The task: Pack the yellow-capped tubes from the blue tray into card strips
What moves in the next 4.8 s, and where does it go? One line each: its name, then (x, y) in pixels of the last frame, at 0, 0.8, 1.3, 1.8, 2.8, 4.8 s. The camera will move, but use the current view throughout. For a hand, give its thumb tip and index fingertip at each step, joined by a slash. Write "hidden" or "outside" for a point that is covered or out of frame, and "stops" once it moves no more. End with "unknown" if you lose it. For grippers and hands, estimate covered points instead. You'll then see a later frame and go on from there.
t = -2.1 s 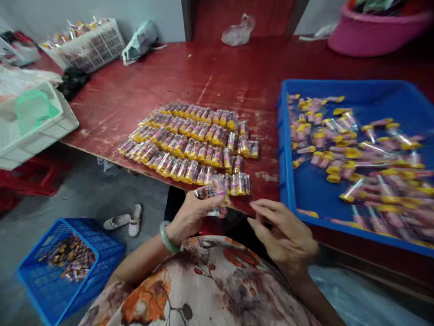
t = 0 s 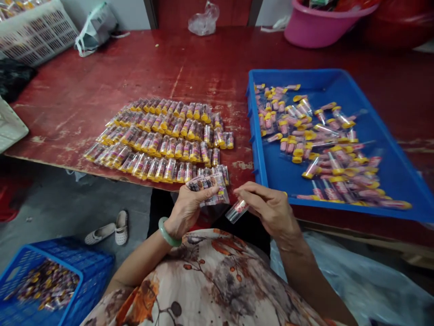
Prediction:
stack of printed label sleeves: (209, 188) (204, 191) (203, 195) (209, 199) (208, 198) hidden
yellow-capped tube: (238, 210) (234, 210) (219, 196) (226, 192) (226, 195) hidden
left hand: (222, 188)/(216, 180) (217, 185)/(211, 181) (219, 190)/(214, 184) (232, 202)/(226, 194) (231, 202)/(228, 197) unknown
right hand: (239, 194)/(235, 196) (231, 217)/(243, 212) (225, 215)/(224, 202) (234, 208)/(232, 200) (233, 207)/(229, 204) (247, 208)/(245, 212)

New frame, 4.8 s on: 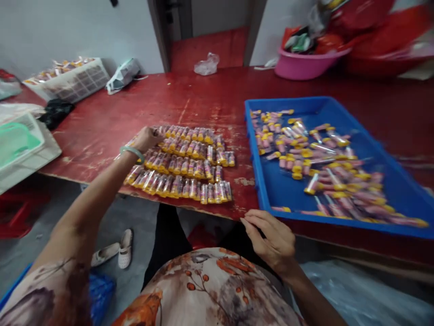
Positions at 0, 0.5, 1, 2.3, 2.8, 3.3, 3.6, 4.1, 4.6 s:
stack of printed label sleeves: hidden (191, 182) (206, 192) (205, 204) (202, 202) (204, 207) (208, 208) stops
yellow-capped tube: (273, 156) (274, 155) (261, 195) (237, 217) (226, 217) (218, 206) (222, 207) stops
right hand: (249, 220)/(247, 223) (273, 151)/(274, 158) (266, 198)/(258, 191) (242, 224)/(242, 216) (228, 228)/(224, 227) (233, 222)/(227, 208) (234, 221)/(227, 216) stops

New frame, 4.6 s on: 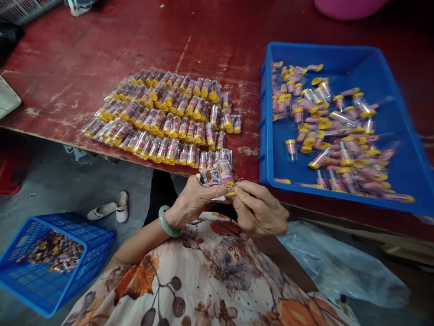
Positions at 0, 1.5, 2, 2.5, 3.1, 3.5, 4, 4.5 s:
stack of printed label sleeves: (210, 178) (202, 176) (176, 58) (167, 44) (207, 153) (216, 162) (209, 164) (208, 167)
yellow-capped tube: (227, 177) (218, 177) (183, 59) hidden hidden hidden hidden hidden
yellow-capped tube: (292, 149) (292, 149) (292, 149) (292, 149) (303, 152) (238, 195) (242, 188) (241, 189)
left hand: (233, 187)/(227, 179) (224, 176)/(221, 179) (187, 76)/(177, 77) (183, 50)/(180, 62) (228, 154)/(217, 149) (234, 166)/(228, 161) (222, 159)/(218, 157) (220, 160)/(217, 158)
right hand: (235, 192)/(231, 190) (231, 191)/(226, 190) (263, 193)/(259, 190) (299, 143)/(297, 145) (295, 147)/(294, 140) (227, 175)/(229, 181) (249, 192)/(248, 185) (244, 195)/(249, 189)

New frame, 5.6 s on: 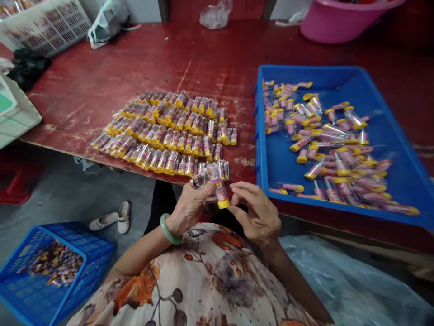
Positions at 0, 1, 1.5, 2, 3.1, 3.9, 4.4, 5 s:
stack of printed label sleeves: (203, 183) (211, 189) (212, 188) (209, 189) (186, 78) (216, 175) (209, 180) (205, 177)
yellow-capped tube: (219, 188) (228, 186) (228, 185) (224, 183) hidden hidden hidden hidden
yellow-capped tube: (293, 187) (293, 187) (293, 187) (293, 187) (291, 185) (243, 185) (240, 182) (238, 207)
left hand: (218, 183)/(216, 178) (232, 190)/(229, 185) (232, 189)/(229, 185) (226, 185)/(227, 185) (205, 83)/(200, 91) (238, 174)/(229, 176) (222, 175)/(220, 173) (217, 169)/(214, 169)
right hand: (229, 204)/(229, 190) (236, 201)/(234, 198) (235, 201)/(233, 198) (232, 199)/(231, 197) (303, 180)/(294, 180) (241, 190)/(245, 182) (230, 183)/(236, 177) (237, 209)/(238, 199)

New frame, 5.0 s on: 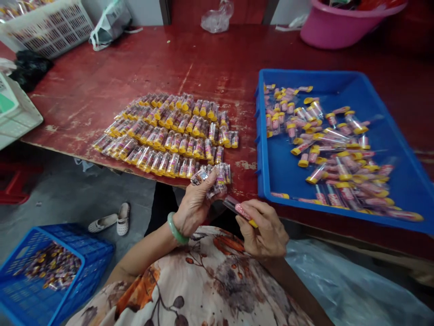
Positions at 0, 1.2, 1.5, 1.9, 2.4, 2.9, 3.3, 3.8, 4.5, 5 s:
stack of printed label sleeves: (207, 181) (210, 185) (210, 186) (215, 192) (216, 198) (215, 196) (189, 167) (157, 82) (205, 168) (235, 186)
yellow-capped tube: (241, 212) (235, 203) (228, 189) (233, 191) (235, 194) (234, 192) (205, 164) (164, 84) hidden hidden
left hand: (219, 173)/(216, 172) (226, 183)/(220, 178) (229, 187)/(223, 184) (237, 198)/(232, 190) (240, 205)/(235, 200) (238, 200)/(234, 197) (213, 166)/(206, 173) (170, 97)/(166, 93) (212, 164)/(216, 156) (257, 187)/(243, 181)
right hand: (239, 214)/(241, 204) (229, 208)/(233, 205) (229, 209)/(233, 195) (242, 205)/(242, 196) (244, 206)/(241, 202) (243, 203)/(241, 198) (248, 206)/(249, 202) (265, 212)/(264, 213) (318, 160)/(302, 159) (303, 152)/(299, 157)

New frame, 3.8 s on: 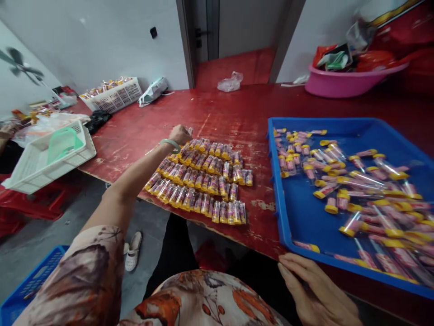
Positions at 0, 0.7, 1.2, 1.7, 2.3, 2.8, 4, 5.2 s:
stack of printed label sleeves: (184, 132) (220, 206) (250, 228) (245, 222) (237, 225) (238, 225) (233, 227) (238, 234)
yellow-capped tube: hidden hidden (333, 209) (303, 260) (270, 257) (281, 259) (263, 249) (257, 237)
left hand: (193, 142)/(190, 140) (227, 202)/(230, 195) (273, 233)/(259, 224) (265, 224)/(258, 217) (248, 222)/(242, 218) (249, 217)/(242, 214) (245, 215)/(240, 218) (260, 241)/(256, 236)
right hand: (286, 265)/(284, 266) (354, 210)/(333, 206) (332, 199)/(329, 204) (303, 238)/(298, 244) (268, 239)/(267, 246) (284, 259)/(282, 251) (261, 258)/(269, 250) (265, 257)/(264, 248)

